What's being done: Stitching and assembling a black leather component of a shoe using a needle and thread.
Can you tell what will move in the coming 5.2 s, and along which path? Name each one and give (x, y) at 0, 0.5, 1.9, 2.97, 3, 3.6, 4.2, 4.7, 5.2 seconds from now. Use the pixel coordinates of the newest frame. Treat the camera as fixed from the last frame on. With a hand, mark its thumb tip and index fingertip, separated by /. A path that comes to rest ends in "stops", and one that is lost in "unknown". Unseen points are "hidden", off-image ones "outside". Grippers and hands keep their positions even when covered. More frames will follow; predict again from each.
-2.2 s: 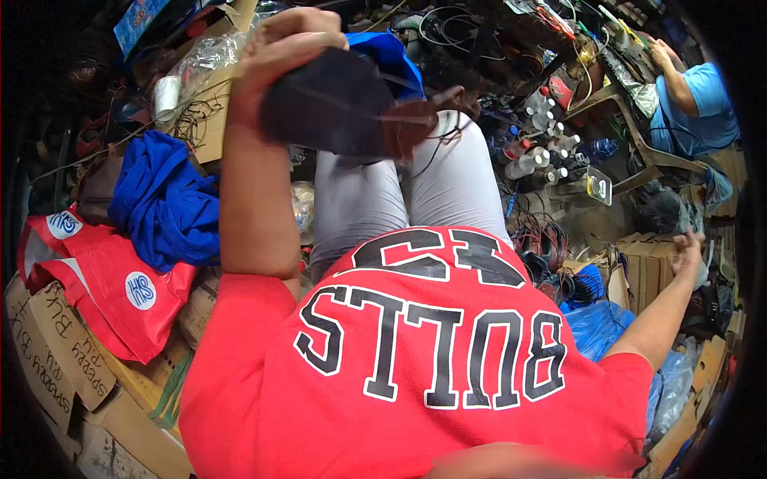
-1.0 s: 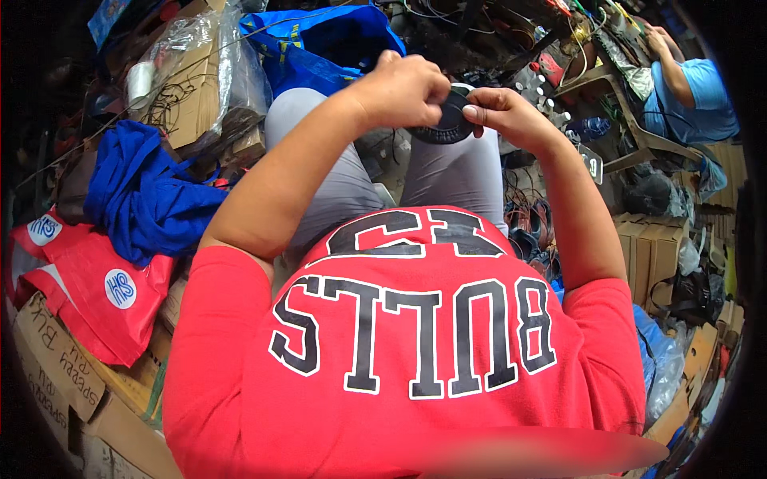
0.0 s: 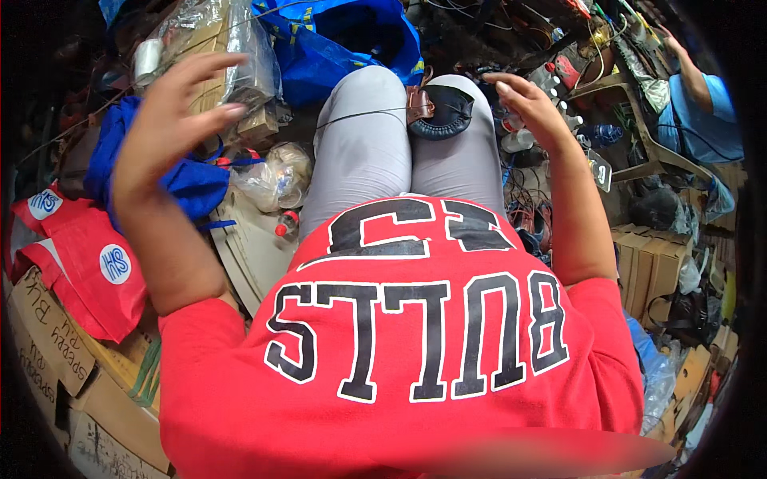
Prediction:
black and brown leather shoe upper: (439, 111) (434, 110) (438, 88) (451, 72) (457, 81) (458, 114) (436, 110) (452, 123) (445, 117)
long black stitching thread: (360, 114) (402, 89) (432, 72) hidden hidden (494, 119) (486, 121) (490, 137) (460, 115)
left hand: (227, 115)/(241, 56) (373, 92)/(380, 80) (377, 23)/(384, 46) (436, 102)/(434, 87) (441, 109)/(440, 92) (449, 148)/(447, 128) (457, 103)/(464, 91) (466, 129)/(476, 105) (432, 151)/(436, 125)
right hand: (494, 88)/(483, 81) (458, 123)/(455, 105) (488, 60)/(473, 55) (599, 53)/(595, 44) (618, 60)/(613, 47) unknown

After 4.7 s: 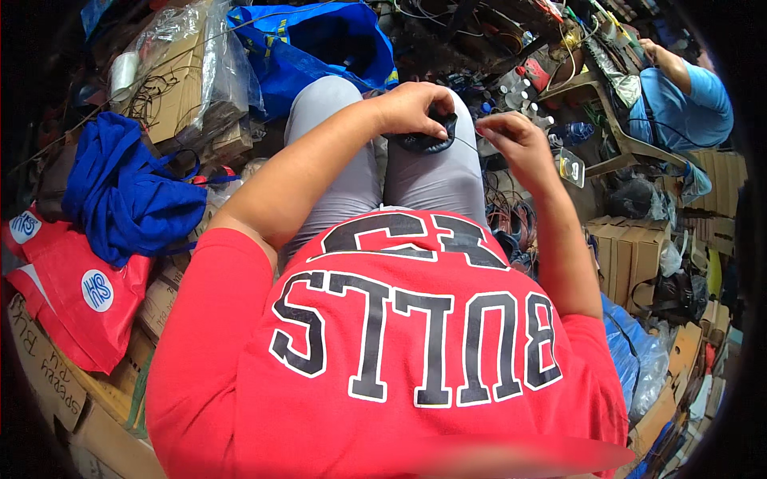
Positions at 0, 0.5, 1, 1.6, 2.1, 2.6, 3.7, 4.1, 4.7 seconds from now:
black and brown leather shoe upper: (429, 132) (423, 127) (420, 136) (415, 137) stops
long black stitching thread: (467, 144) (436, 123) (441, 130) (448, 140) (451, 141) (452, 135) hidden hidden hidden
steel sewing needle: hidden hidden hidden (450, 132) (446, 136) (441, 129) (444, 140) (444, 145) (433, 138)
left hand: (443, 136)/(452, 113) (410, 160)/(414, 134) (416, 118)/(423, 113) (435, 124)/(439, 122) (422, 124)/(439, 123) (423, 125)/(438, 123) (427, 138)/(439, 133) (405, 133)/(412, 121) (408, 137)/(416, 124)
right hand: (486, 130)/(482, 123) (436, 133)/(446, 131) (443, 131)/(439, 129) (455, 138)/(451, 130) (449, 142)/(446, 133) (449, 135)/(447, 131) (455, 150)/(444, 140) (454, 156)/(443, 143) (453, 157)/(441, 141)

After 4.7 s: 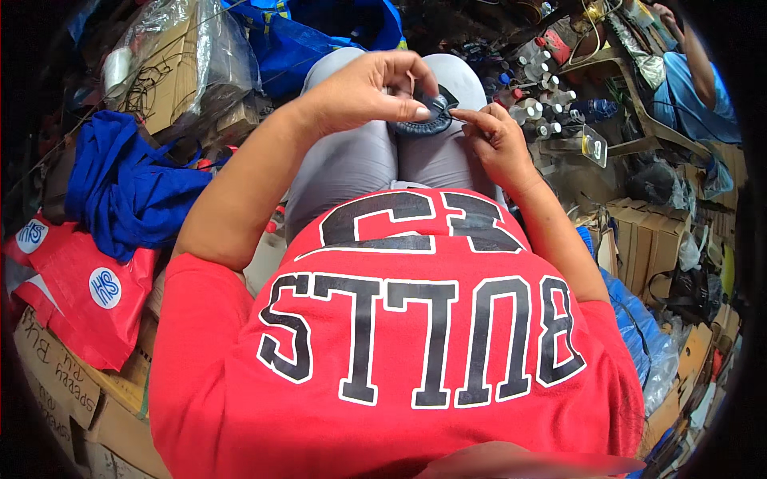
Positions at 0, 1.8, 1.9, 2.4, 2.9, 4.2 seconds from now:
black and brown leather shoe upper: (428, 115) (431, 101) (433, 102) (432, 96) (433, 99) (429, 113)
long black stitching thread: hidden (338, 159) (343, 154) (324, 77) (331, 73) (333, 72)
steel sewing needle: (446, 111) hidden hidden (421, 113) (441, 97) (448, 104)
right hand: (468, 132)/(455, 114) (462, 100)/(465, 91) (470, 106)/(468, 99) (477, 125)/(464, 106) (484, 113)/(463, 102) (480, 113)/(461, 103)

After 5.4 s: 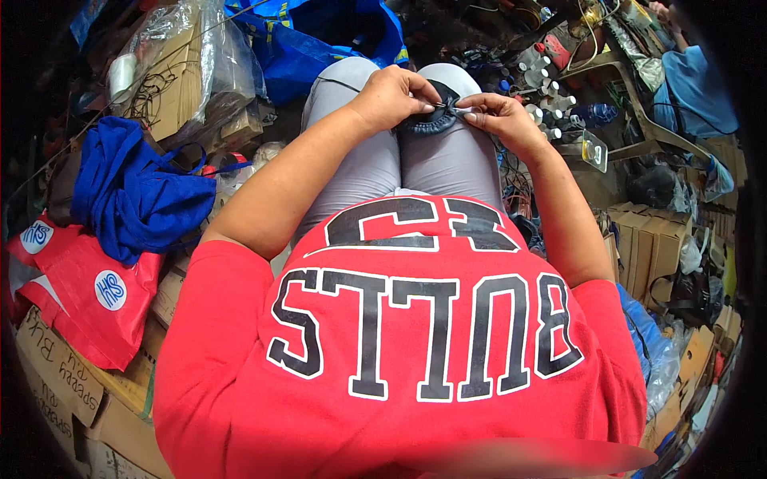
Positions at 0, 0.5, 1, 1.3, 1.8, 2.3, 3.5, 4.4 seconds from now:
black and brown leather shoe upper: (434, 111) (436, 116) (434, 111) (441, 114) (426, 111) (418, 105) (418, 105) (422, 111)
long black stitching thread: (338, 83) (340, 84) (468, 116) (477, 111) (459, 118) (354, 115) (436, 99) (472, 108)
left hand: (431, 110)/(437, 100) (433, 104)/(434, 97) (428, 102)/(433, 98) (438, 105)/(439, 105) (422, 107)/(421, 105) (304, 38)/(310, 41) (403, 100)/(403, 91) (442, 105)/(440, 97)
right hand: (467, 118)/(458, 107) (458, 116)/(459, 112) (481, 130)/(484, 125) (501, 85)/(498, 86) (466, 109)/(460, 108) (551, 60)/(541, 61) (470, 113)/(465, 118) (471, 96)/(465, 89)

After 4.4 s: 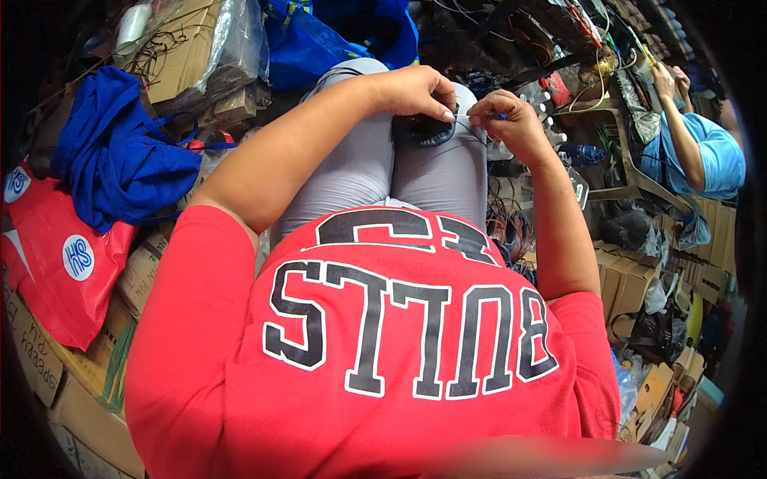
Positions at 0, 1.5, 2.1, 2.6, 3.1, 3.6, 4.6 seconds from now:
long black stitching thread: (475, 132) (346, 70) (355, 69) (355, 69) (359, 67) (470, 122) (474, 106)
left hand: (448, 124)/(447, 115) (436, 135)/(453, 133) (435, 129)/(445, 120) (436, 122)/(442, 117) (434, 119)/(440, 108) (406, 49)/(422, 68) (380, 46)/(391, 71)
right hand: (477, 120)/(473, 112) (475, 138)/(461, 136) (468, 140)/(456, 134) (473, 141)/(458, 129) (461, 132)/(454, 126) (514, 98)/(495, 99) (523, 121)/(515, 139)

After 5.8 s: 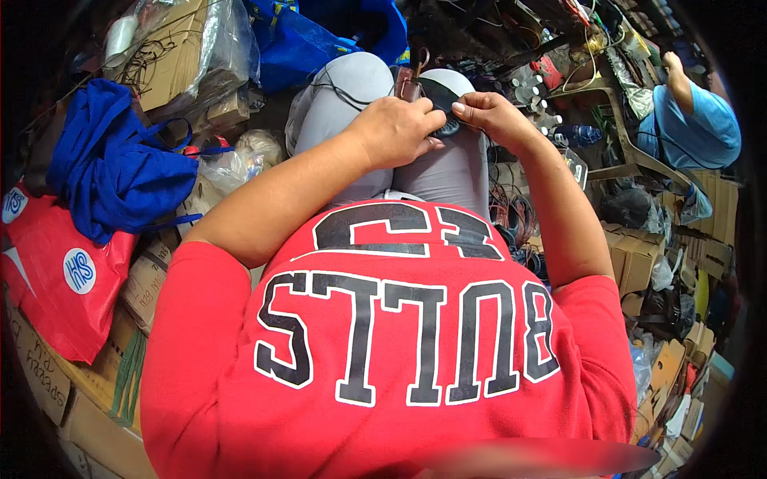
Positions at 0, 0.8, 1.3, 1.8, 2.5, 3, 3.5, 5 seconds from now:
black and brown leather shoe upper: (436, 105) (428, 127) (429, 123) (427, 123) (427, 124) (425, 123) (427, 119) (434, 121)
long black stitching thread: (343, 91) (326, 82) (468, 125) (456, 122) (464, 133) (480, 139) (482, 153) (336, 83)
steel sewing needle: hidden hidden (487, 124) (464, 120) (458, 121) (458, 124) (440, 118) (444, 119)
left hand: (439, 144)/(432, 125) (451, 118)/(447, 111) (452, 113)/(449, 109) (444, 114)/(449, 110) (443, 117)/(452, 112) (439, 118)/(452, 115) (428, 96)/(444, 88) (426, 116)/(437, 115)
right hand: (451, 109)/(453, 121) (451, 133)/(454, 138) (496, 142)/(493, 131) (473, 132)/(464, 122) (479, 132)/(464, 121) (470, 136)/(459, 125) (463, 130)/(460, 119) (473, 138)/(452, 124)

